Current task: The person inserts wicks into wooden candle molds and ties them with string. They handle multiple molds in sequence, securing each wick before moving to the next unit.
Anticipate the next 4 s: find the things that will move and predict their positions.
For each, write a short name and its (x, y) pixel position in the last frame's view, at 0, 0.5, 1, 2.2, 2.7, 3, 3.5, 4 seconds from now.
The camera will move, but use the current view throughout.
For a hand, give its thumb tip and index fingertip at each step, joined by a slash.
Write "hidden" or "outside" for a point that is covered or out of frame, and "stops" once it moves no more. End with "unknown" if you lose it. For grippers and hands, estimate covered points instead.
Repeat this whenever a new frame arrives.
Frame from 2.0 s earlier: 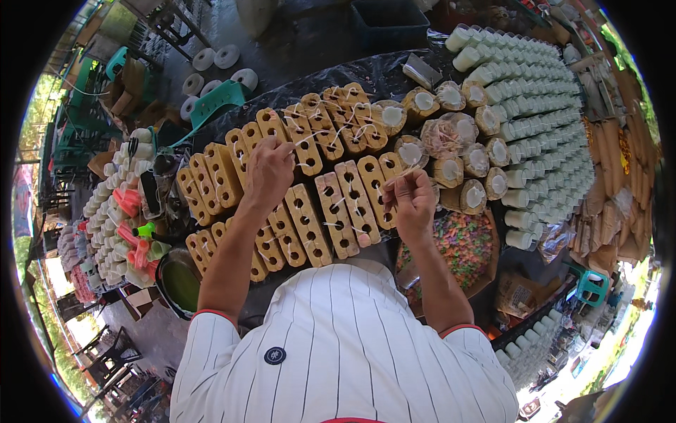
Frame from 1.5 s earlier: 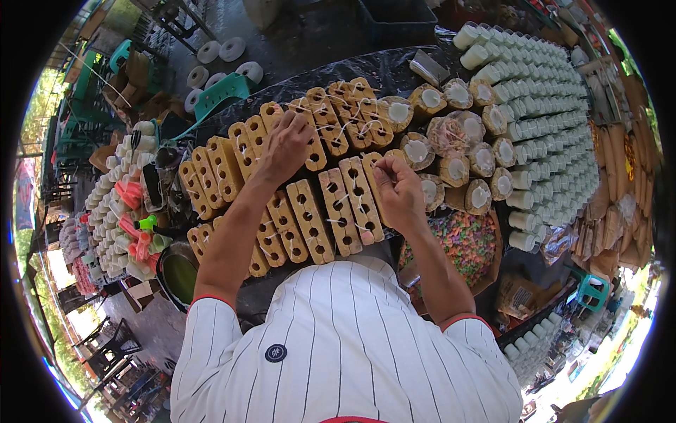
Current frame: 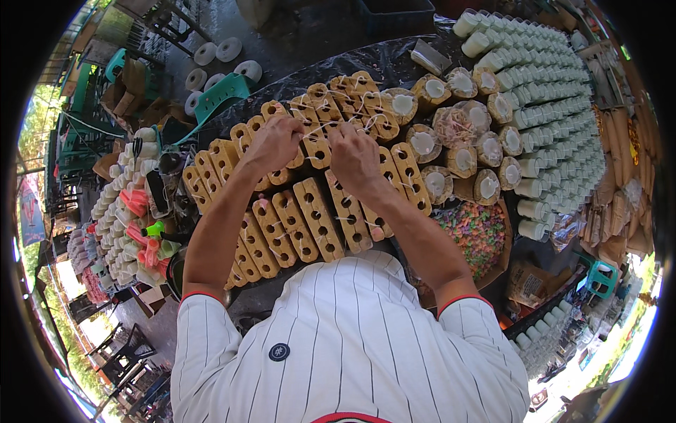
thin wooden wick stick: hidden hidden hidden hidden (429, 188) (421, 213) (422, 233) (406, 271)
left hand: (298, 134)/(298, 132) (304, 135)/(306, 133) (305, 133)/(307, 130) (298, 163)/(294, 151) (410, 197)/(414, 190) (418, 207)/(422, 209) (421, 229)/(418, 229) (402, 266)/(398, 265)
right hand: (340, 145)/(336, 141) (328, 145)/(321, 139) (328, 149)/(325, 144) (466, 120)/(465, 116) (438, 193)/(435, 182) (424, 220)/(419, 210) (424, 240)/(420, 231) (408, 277)/(407, 271)

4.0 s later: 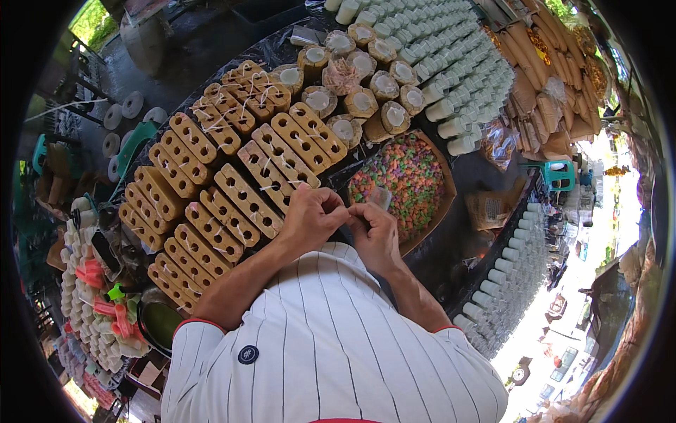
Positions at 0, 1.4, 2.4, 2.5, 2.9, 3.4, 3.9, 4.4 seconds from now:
thin wooden wick stick: (348, 213) (383, 220) (380, 213) (375, 213) (359, 199) (312, 147) (272, 146) (243, 144)
left hand: (341, 209)/(337, 211) (383, 234)/(381, 234) (378, 226)/(374, 224) (374, 226)/(371, 225) (353, 214)/(350, 213) (232, 158)/(234, 145) (218, 155)/(226, 149) (214, 153)/(213, 154)
right hand: (352, 217)/(348, 212) (385, 215)/(380, 212) (385, 215)/(373, 212) (383, 210)/(374, 210) (366, 200)/(359, 198) (310, 154)/(308, 151) (274, 152)/(273, 148) (255, 143)/(254, 142)

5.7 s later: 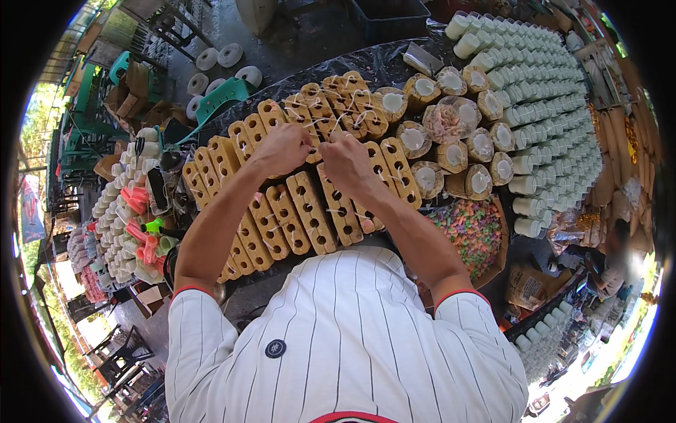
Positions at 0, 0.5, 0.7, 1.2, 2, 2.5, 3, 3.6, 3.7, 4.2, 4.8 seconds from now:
small bunch of thin wooden sticks: hidden hidden hidden hidden hidden hidden hidden (445, 152) (434, 167) (431, 187) (369, 236)
left hand: (305, 148)/(306, 145) (306, 144)/(307, 142) (308, 145)/(309, 141) (308, 141)/(311, 135) (310, 177)/(308, 161) (322, 202)/(322, 187) (426, 153)/(424, 123) (454, 169)/(456, 142) (444, 184)/(447, 164) (427, 180)/(436, 176) (365, 242)/(373, 239)
right hand: (326, 157)/(325, 155) (325, 161)/(319, 154) (324, 161)/(320, 155) (327, 161)/(317, 154) (454, 120)/(451, 117) (467, 117)/(463, 112) (469, 121)/(473, 118) (453, 162)/(450, 153) (443, 177)/(439, 168) (446, 173)/(444, 168) (385, 238)/(383, 229)

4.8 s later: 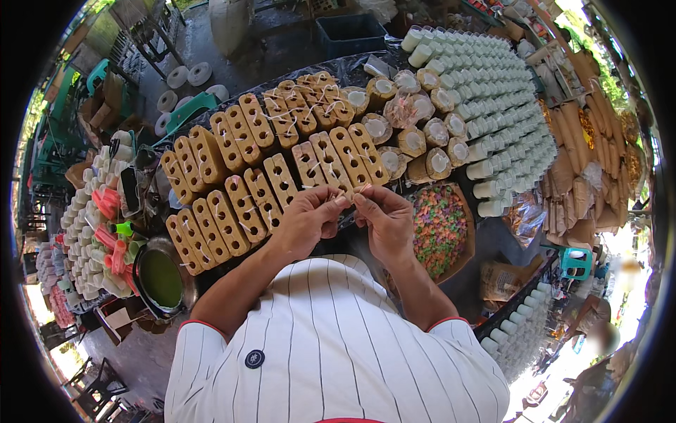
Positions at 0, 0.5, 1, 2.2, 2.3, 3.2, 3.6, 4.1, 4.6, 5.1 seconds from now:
small bunch of thin wooden sticks: (345, 196) (336, 235) (365, 237) (389, 247) (387, 246) (350, 217) (303, 191) hidden hidden hidden
left hand: (343, 200)/(349, 199) (339, 243)/(337, 241) (367, 247)/(366, 254) (387, 253)/(379, 261) (386, 253)/(378, 260) (339, 226)/(332, 231) (297, 198)/(291, 199) (239, 111)/(243, 105) (248, 118)/(244, 121) (229, 88)/(224, 104)
right hand: (360, 197)/(358, 189) (350, 235)/(343, 230) (375, 236)/(368, 232) (397, 244)/(392, 243) (396, 242)/(391, 242) (363, 235)/(358, 228) (313, 190)/(312, 192) (323, 159)/(324, 160) (320, 169)/(323, 171) (314, 164)/(317, 164)

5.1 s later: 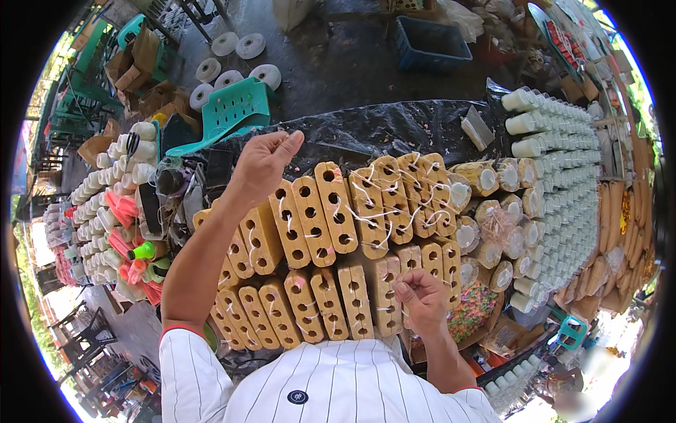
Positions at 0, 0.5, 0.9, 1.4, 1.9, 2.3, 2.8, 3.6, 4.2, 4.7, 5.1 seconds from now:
small bunch of thin wooden sticks: hidden hidden hidden hidden hidden (332, 328) (353, 373) (326, 361) (262, 326) (285, 325) (307, 299)
left hand: (303, 141)/(292, 163) (304, 178)/(314, 175) (299, 170)/(315, 174) (305, 167)/(311, 166) (289, 140)/(291, 152) (326, 296)/(346, 299) (365, 360)/(377, 347) (335, 363)/(344, 349) (236, 295)/(245, 279) (273, 294)/(283, 288) (330, 299)/(335, 292)
right hand: (397, 285)/(399, 283) (379, 286)/(380, 284) (362, 307)/(365, 304) (368, 303)/(370, 302) (372, 289)/(374, 285) (410, 304)/(409, 277) (366, 346)/(358, 330) (337, 350)/(331, 336) (289, 341)/(279, 335) (309, 338)/(293, 336) (342, 304)/(339, 294)

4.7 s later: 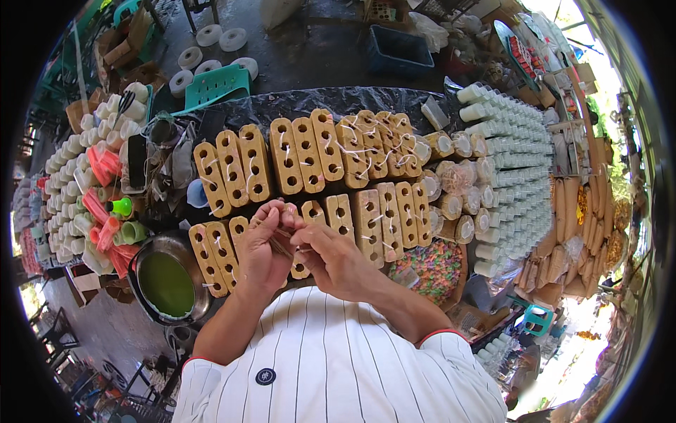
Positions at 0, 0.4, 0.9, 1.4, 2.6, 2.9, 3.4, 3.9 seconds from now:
small bunch of thin wooden sticks: (281, 242) (303, 214) hidden hidden hidden hidden hidden hidden
left hand: (272, 207)/(281, 202) (325, 213)/(328, 208) (290, 128)/(290, 125) (296, 120)/(297, 115) (314, 116)/(319, 113) (310, 116)/(317, 112) (308, 113)/(309, 112) (310, 113)/(308, 113)
right hand: (305, 252)/(293, 243) (337, 211)/(335, 201) (343, 115)/(345, 116) (333, 128)/(334, 124) (367, 120)/(366, 121) (347, 115)/(346, 112) (338, 120)/(336, 118) (327, 122)/(328, 123)

